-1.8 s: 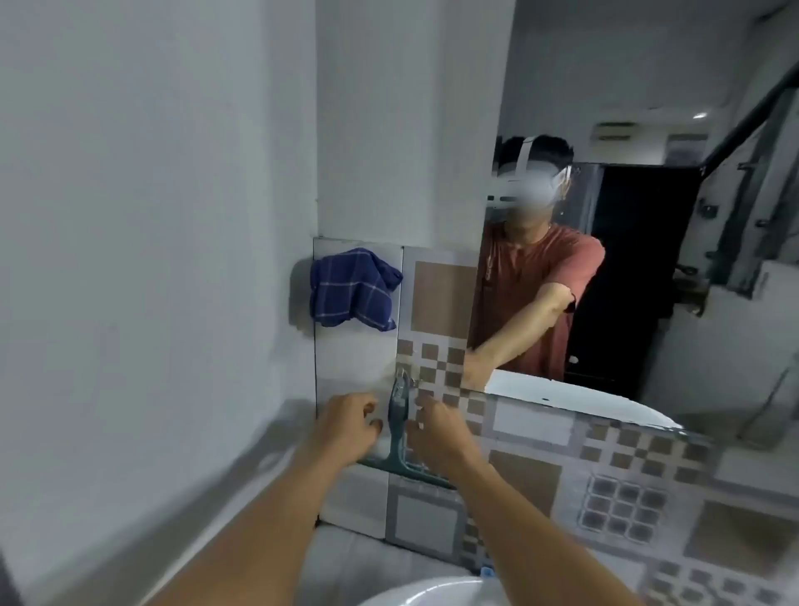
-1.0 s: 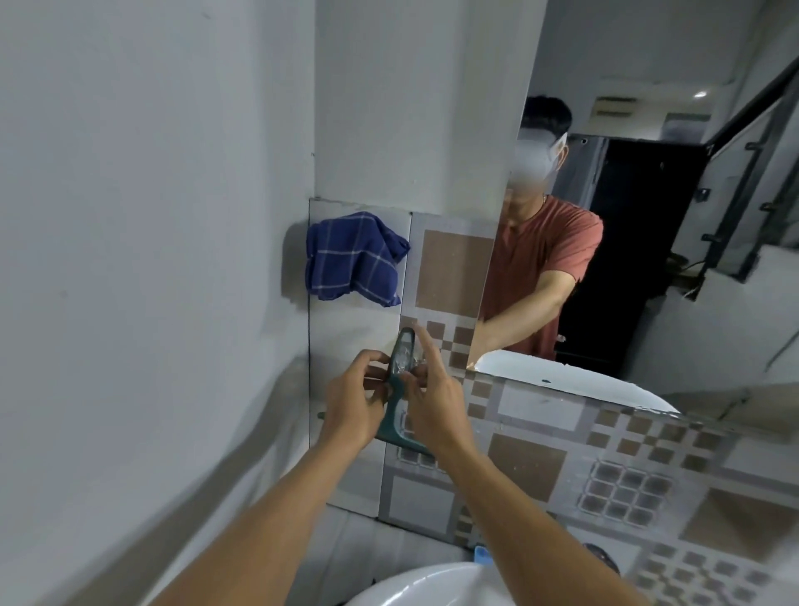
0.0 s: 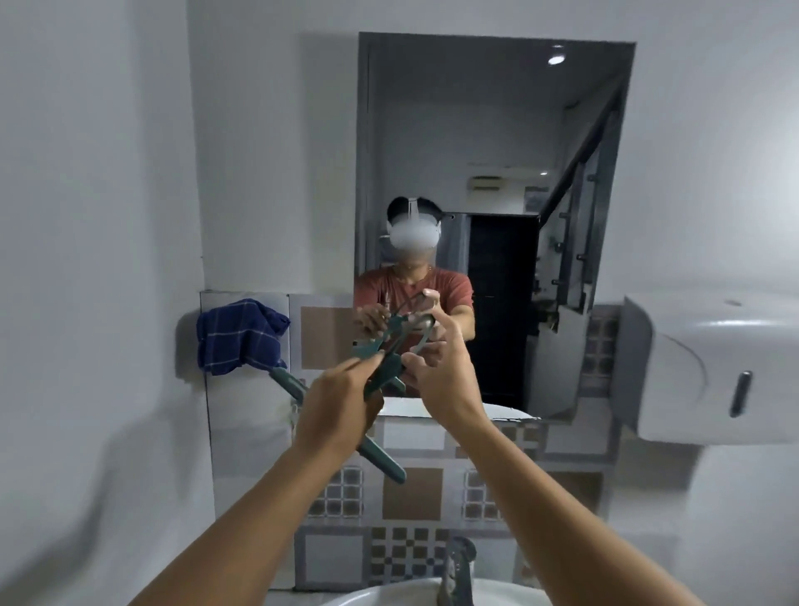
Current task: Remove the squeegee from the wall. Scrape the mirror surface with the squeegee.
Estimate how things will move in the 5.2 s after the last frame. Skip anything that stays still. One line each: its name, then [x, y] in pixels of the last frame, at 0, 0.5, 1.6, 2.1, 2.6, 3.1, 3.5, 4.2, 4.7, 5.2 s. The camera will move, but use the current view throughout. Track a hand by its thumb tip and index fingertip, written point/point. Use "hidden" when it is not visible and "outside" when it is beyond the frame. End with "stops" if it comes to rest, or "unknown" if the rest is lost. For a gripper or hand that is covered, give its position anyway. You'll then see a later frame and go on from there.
teal squeegee: [362, 395] [386, 292] [410, 136] [463, 111] [503, 113] [550, 115] [571, 113] [546, 177] [500, 196] [437, 206]
left hand: [377, 389]/[381, 346] [402, 295]/[429, 268] [412, 288]/[423, 238] [415, 292]/[423, 242] [401, 302]/[408, 252] [399, 306]/[407, 256] [399, 306]/[406, 255] [387, 314]/[390, 266] [394, 330]/[398, 276] [390, 325]/[392, 278]
right hand: [407, 355]/[431, 307] [444, 298]/[442, 257] [460, 142]/[430, 109] [519, 131]/[499, 90] [560, 146]/[545, 103] [595, 166]/[593, 118] [599, 166]/[606, 121] [529, 233]/[546, 194] [467, 232]/[507, 206] [428, 259]/[445, 221]

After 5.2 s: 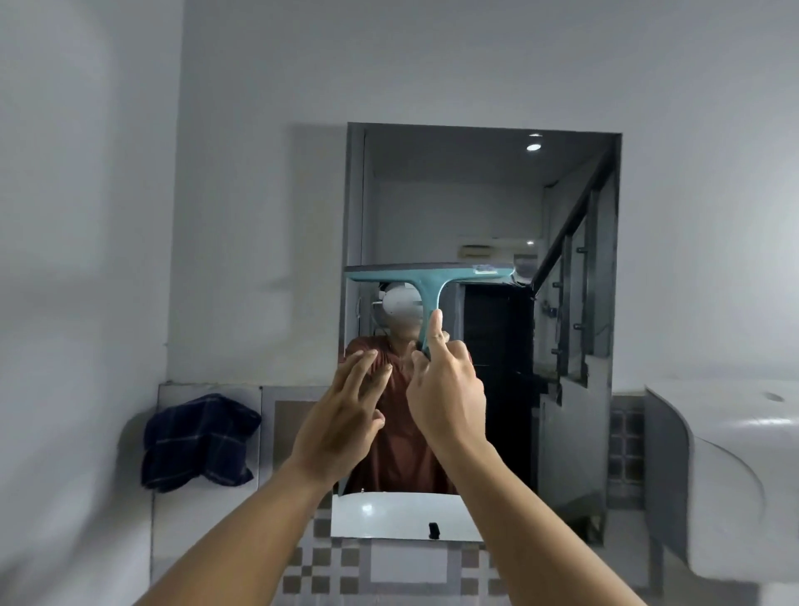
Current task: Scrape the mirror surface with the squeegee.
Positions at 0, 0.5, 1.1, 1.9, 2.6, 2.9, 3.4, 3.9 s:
teal squeegee: [431, 291] [443, 301] [486, 307] [568, 331] [518, 369] [455, 384] [405, 405] [434, 425]
left hand: [379, 423]/[382, 367] [377, 434]/[375, 381] [388, 390]/[382, 368] [399, 327]/[408, 277] [380, 305]/[398, 266] [372, 286]/[392, 255] [369, 288]/[391, 256] [370, 330]/[379, 297]
right hand: [422, 349]/[440, 306] [472, 347]/[462, 311] [540, 337]/[517, 302] [574, 391]/[585, 343] [478, 409]/[527, 372] [402, 423]/[451, 385] [402, 484]/[410, 415] [506, 485]/[456, 433]

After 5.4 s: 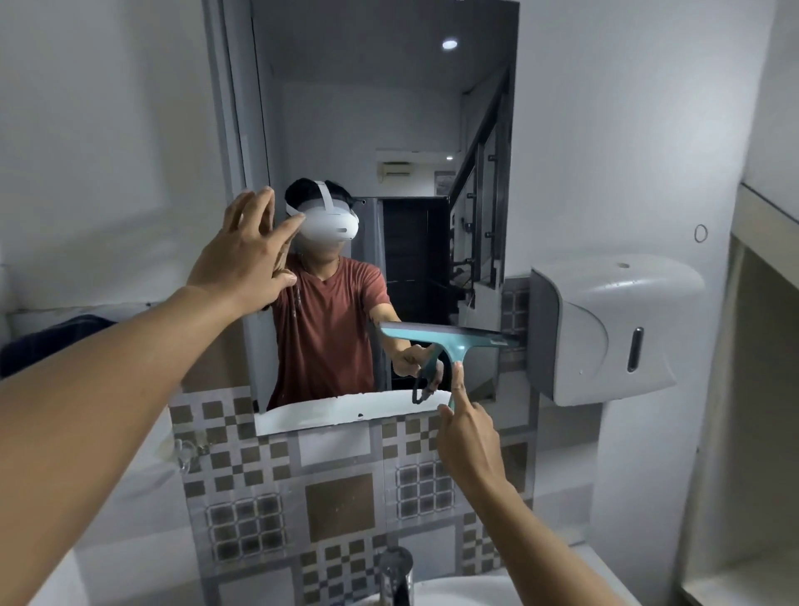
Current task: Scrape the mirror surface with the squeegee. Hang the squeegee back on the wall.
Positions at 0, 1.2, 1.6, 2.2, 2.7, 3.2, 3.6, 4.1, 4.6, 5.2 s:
teal squeegee: [456, 352] [342, 395] [320, 406] [329, 435] [329, 445] [336, 466] [366, 475] [366, 475] [318, 486] [188, 545]
left hand: [292, 280]/[294, 212] [278, 271]/[286, 209] [278, 274]/[286, 214] [289, 322]/[291, 263] [288, 323]/[290, 265] [287, 323]/[292, 263] [320, 383]/[328, 338] [375, 469]/[388, 437] [337, 447]/[346, 428] [216, 453]/[210, 392]
right hand: [447, 404]/[466, 357] [301, 440]/[353, 395] [306, 469]/[336, 412] [348, 504]/[350, 435] [344, 515]/[349, 445] [347, 527]/[351, 457] [366, 504]/[369, 465] [401, 486]/[409, 457] [370, 393]/[371, 382] [241, 421]/[238, 374]

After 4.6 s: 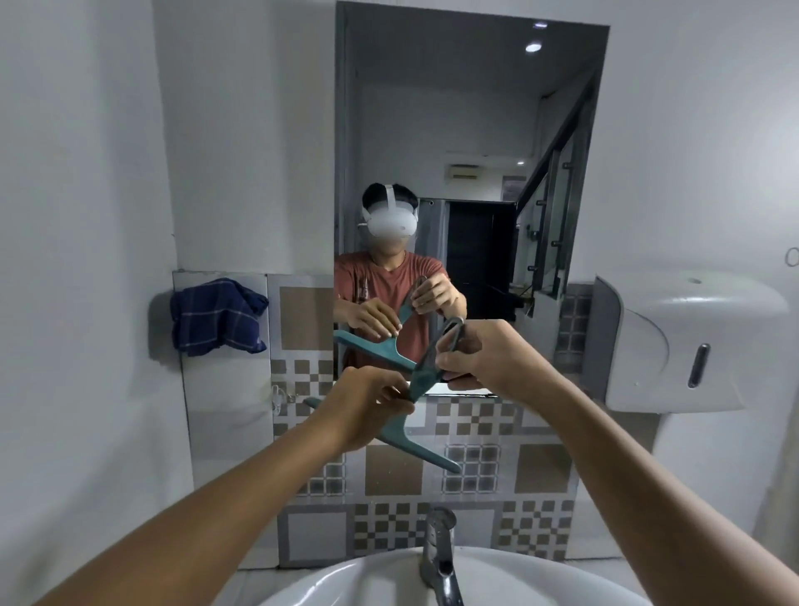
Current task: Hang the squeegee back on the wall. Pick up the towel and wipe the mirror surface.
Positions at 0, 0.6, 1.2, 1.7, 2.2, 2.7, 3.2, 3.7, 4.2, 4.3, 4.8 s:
teal squeegee: [402, 416] [311, 439] [251, 430] [269, 435] stops
blue plaid towel: [218, 316] [218, 316] [218, 316] [218, 316] [218, 316] [223, 310] [223, 312] [223, 301] [316, 300] [331, 300] [391, 219]
left hand: [407, 404]/[415, 392] [316, 392]/[316, 345] [259, 411]/[263, 366] [268, 431]/[273, 398] [255, 425]/[260, 395] [208, 283]/[214, 266] [207, 288]/[219, 280] [208, 276]/[220, 261] [306, 282]/[316, 266] [327, 280]/[332, 272] [395, 182]/[391, 177]
right hand: [440, 363]/[442, 354] [334, 372]/[335, 336] [282, 403]/[271, 355] [285, 423]/[284, 381] [284, 416]/[284, 382] [254, 294]/[247, 277] [246, 295]/[244, 297] [234, 293]/[243, 269] [325, 269]/[318, 256] [346, 266]/[339, 253] [434, 207]/[419, 181]

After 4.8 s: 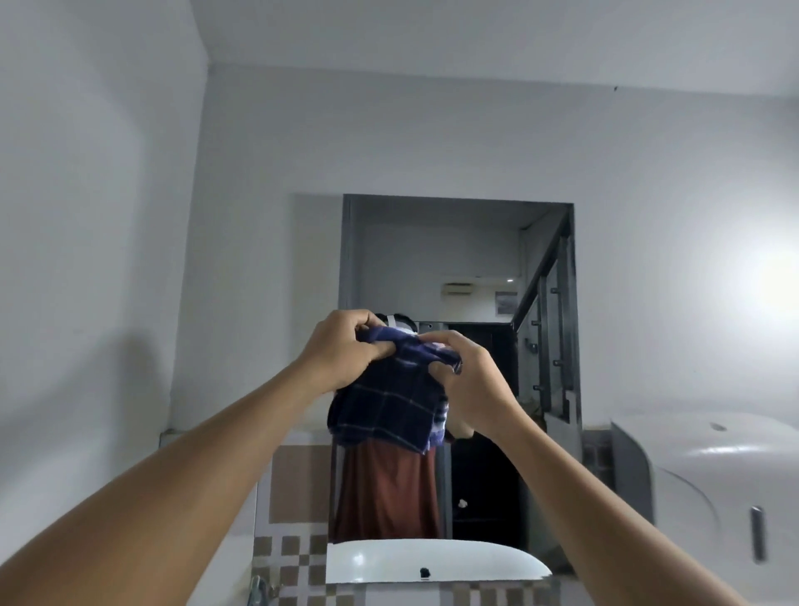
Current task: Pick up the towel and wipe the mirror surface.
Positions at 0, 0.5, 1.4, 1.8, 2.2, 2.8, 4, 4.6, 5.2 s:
blue plaid towel: [392, 389] [399, 314] [408, 289] [385, 265] [399, 243] [488, 234] [489, 272] [384, 282] [479, 304]
left hand: [395, 345]/[391, 340] [395, 275]/[390, 270] [373, 372]/[363, 338] [403, 415]/[381, 362] [403, 404]/[385, 357] [403, 370]/[390, 319] [391, 392]/[387, 339] [375, 419]/[376, 372] [375, 422]/[377, 374]
right hand: [434, 366]/[418, 343] [442, 282]/[427, 274] [383, 281]/[401, 250] [350, 261]/[358, 222] [370, 234]/[378, 201] [463, 216]/[478, 187] [471, 255]/[488, 232] [358, 283]/[354, 256] [456, 299]/[458, 267]

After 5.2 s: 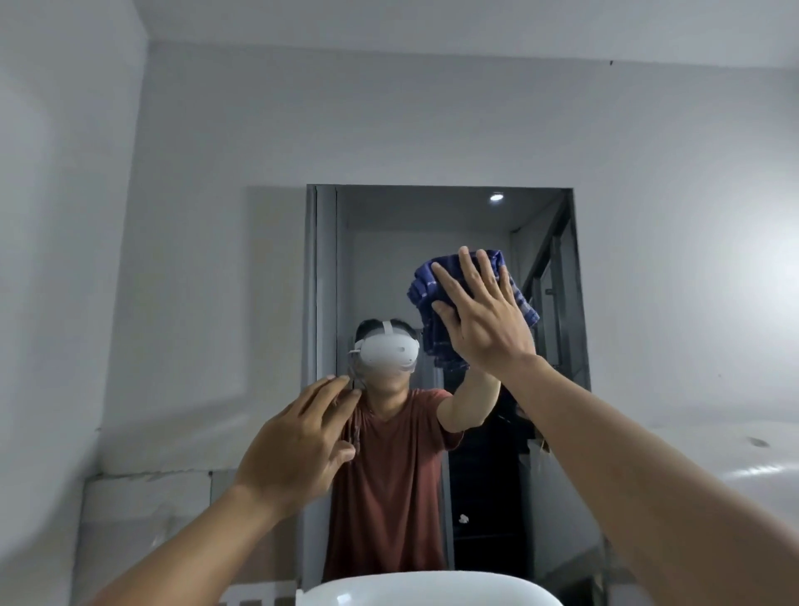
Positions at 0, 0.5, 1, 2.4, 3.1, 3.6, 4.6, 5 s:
blue plaid towel: [469, 306] [532, 334] [472, 356] [472, 393] [535, 429] [412, 434] [501, 465] [542, 537]
left hand: [351, 453]/[351, 394] [354, 449]/[350, 393] [354, 529]/[352, 450] [366, 404]/[366, 338] [362, 399]/[358, 330] [345, 369]/[351, 317] [363, 446]/[360, 383] [353, 442]/[355, 379]
right hand: [442, 301]/[443, 264] [511, 317]/[522, 285] [442, 344]/[458, 310] [441, 388]/[440, 347] [514, 415]/[533, 381] [379, 424]/[390, 383] [471, 458]/[482, 411] [516, 528]/[538, 481]

